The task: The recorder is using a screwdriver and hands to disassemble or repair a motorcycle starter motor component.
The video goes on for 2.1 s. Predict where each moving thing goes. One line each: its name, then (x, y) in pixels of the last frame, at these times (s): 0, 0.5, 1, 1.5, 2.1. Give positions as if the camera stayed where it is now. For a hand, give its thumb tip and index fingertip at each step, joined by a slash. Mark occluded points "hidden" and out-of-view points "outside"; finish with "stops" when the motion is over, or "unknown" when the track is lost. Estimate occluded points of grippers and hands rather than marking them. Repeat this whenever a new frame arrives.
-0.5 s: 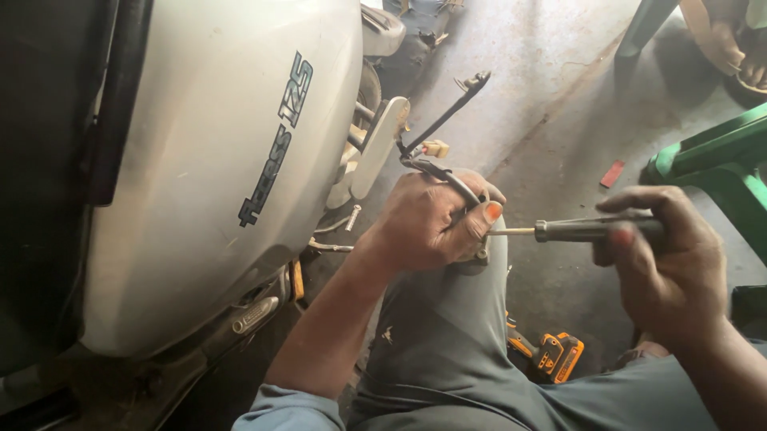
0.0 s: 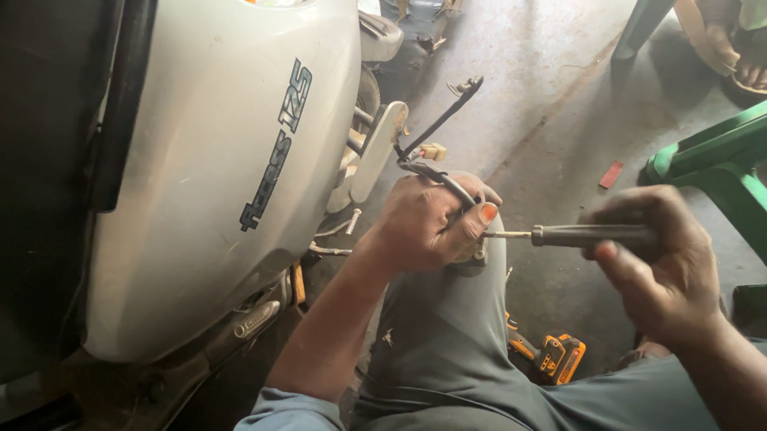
gray-handled screwdriver: (572, 236) (564, 232) (556, 232) (561, 228) (554, 235)
left hand: (492, 210)/(491, 203) (488, 211)/(489, 205) (489, 210)/(485, 208) (489, 217)/(476, 226) (501, 220)/(498, 210)
right hand: (597, 242)/(610, 214) (581, 241)/(593, 214) (575, 237)/(576, 220) (585, 231)/(589, 214) (575, 233)/(573, 223)

